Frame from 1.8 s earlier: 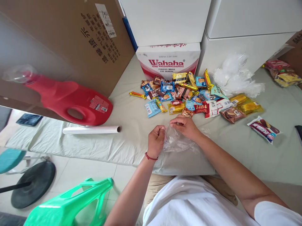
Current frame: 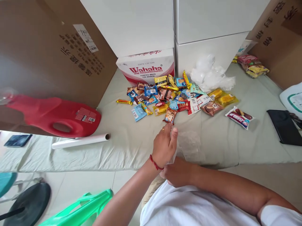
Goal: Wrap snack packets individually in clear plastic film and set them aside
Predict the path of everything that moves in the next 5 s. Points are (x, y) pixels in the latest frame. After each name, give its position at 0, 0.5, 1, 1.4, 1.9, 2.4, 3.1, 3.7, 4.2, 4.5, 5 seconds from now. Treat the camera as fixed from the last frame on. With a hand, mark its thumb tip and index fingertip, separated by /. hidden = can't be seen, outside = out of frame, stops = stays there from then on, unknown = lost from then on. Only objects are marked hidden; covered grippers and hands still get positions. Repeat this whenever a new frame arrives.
clear plastic film sheet: (185, 144) (162, 139) (173, 143) (162, 150) (177, 149) (183, 145) (176, 135) (179, 135) (179, 143) (180, 145) (183, 145)
left hand: (177, 130)/(176, 128) (139, 132)/(141, 137) (141, 141)/(143, 144) (121, 162)/(122, 169) (141, 163)/(133, 162) (145, 137)/(149, 140) (146, 127)/(148, 129) (148, 130)/(148, 128) (149, 128)/(149, 130) (149, 130)/(147, 131) (153, 129)/(155, 125)
right hand: (169, 177)/(168, 178) (175, 168)/(175, 170) (185, 138)/(183, 135) (163, 129)/(167, 129) (168, 126)/(168, 125) (181, 122)/(182, 121) (172, 144)/(161, 143) (170, 154)/(174, 147) (184, 191)/(181, 191) (161, 151)/(157, 141) (155, 152)/(154, 144)

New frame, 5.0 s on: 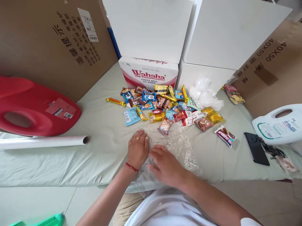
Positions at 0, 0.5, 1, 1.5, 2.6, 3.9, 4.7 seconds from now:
clear plastic film sheet: (172, 157) (164, 159) stops
brown cookie snack packet: (165, 126) (164, 127) (184, 112) (155, 148) (152, 148) (153, 146) (156, 147)
right hand: (148, 164)/(146, 154) (163, 122)/(167, 121) (187, 110)/(188, 109) (166, 150)/(160, 152) (153, 155)/(148, 143) (156, 155)/(148, 138) (154, 143)/(153, 131)

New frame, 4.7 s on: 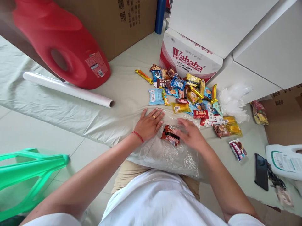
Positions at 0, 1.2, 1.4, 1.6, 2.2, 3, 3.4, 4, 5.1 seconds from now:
clear plastic film sheet: (171, 144) (176, 144) (174, 147) (170, 146) (168, 146) (169, 145) (173, 142) (169, 141) (165, 135)
brown cookie snack packet: (171, 135) (171, 135) (169, 136) (170, 135) (168, 134) (168, 130) (169, 130) (170, 131) (163, 133)
left hand: (162, 122)/(166, 114) (168, 145)/(175, 142) (168, 145)/(173, 143) (165, 150)/(167, 150) (154, 133)/(161, 136) (167, 138)/(174, 134) (166, 138)/(174, 133) (166, 140)/(168, 138) (166, 126)/(167, 136)
right hand: (174, 131)/(175, 119) (174, 117)/(173, 119) (173, 132)/(169, 133) (171, 146)/(166, 146) (175, 141)/(170, 139) (179, 144)/(172, 141) (185, 151)/(188, 163) (180, 136)/(181, 140) (177, 124)/(167, 113)

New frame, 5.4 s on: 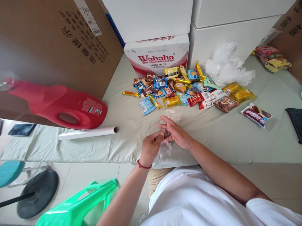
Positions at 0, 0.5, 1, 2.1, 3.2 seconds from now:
clear plastic film sheet: (168, 134) (165, 136) (162, 139) (168, 130) (179, 124)
brown cookie snack packet: (166, 133) (165, 134) (161, 136) (169, 128) (179, 124)
left hand: (166, 133)/(167, 136) (162, 137)/(160, 139) (155, 143)/(153, 139) (165, 130)/(167, 124) (187, 147)/(191, 134)
right hand: (167, 123)/(160, 115) (169, 129)/(163, 127) (163, 143)/(157, 139) (171, 131)/(166, 117) (186, 125)/(179, 126)

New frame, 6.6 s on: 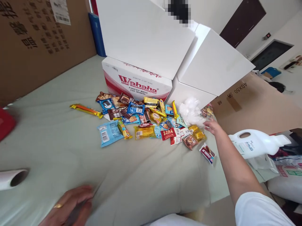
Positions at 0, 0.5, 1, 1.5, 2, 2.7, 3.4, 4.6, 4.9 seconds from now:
clear plastic film sheet: (198, 121) (193, 136) (161, 154) (155, 157) (147, 164) (157, 163) (153, 157) (160, 162) (152, 163)
right hand: (205, 120)/(209, 118) (193, 139)/(196, 139) (168, 152)/(171, 149) (163, 152)/(164, 152) (156, 175)/(155, 161) (168, 154)/(169, 154) (165, 152)/(163, 149) (172, 185)/(162, 184) (161, 197)/(156, 202)

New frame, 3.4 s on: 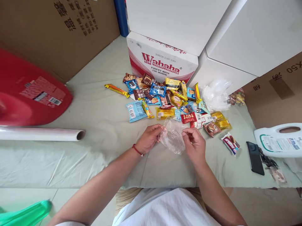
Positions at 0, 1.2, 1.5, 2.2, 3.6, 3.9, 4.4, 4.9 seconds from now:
clear plastic film sheet: (173, 136) (184, 140) (177, 141) (178, 146) (171, 153) (177, 156) (182, 161) (185, 161)
left hand: (167, 126)/(165, 132) (164, 123)/(164, 126) (163, 127)/(159, 128) (154, 135)/(144, 135) (143, 125)/(137, 120) (162, 154)/(167, 145) (160, 154)/(163, 151) (148, 144)/(150, 132)
right hand: (185, 132)/(184, 130) (192, 163)/(183, 160) (180, 170)/(176, 173) (186, 142)/(183, 142) (188, 133)/(191, 134) (189, 131)/(191, 133) (199, 127)/(196, 123) (196, 167)/(197, 165)

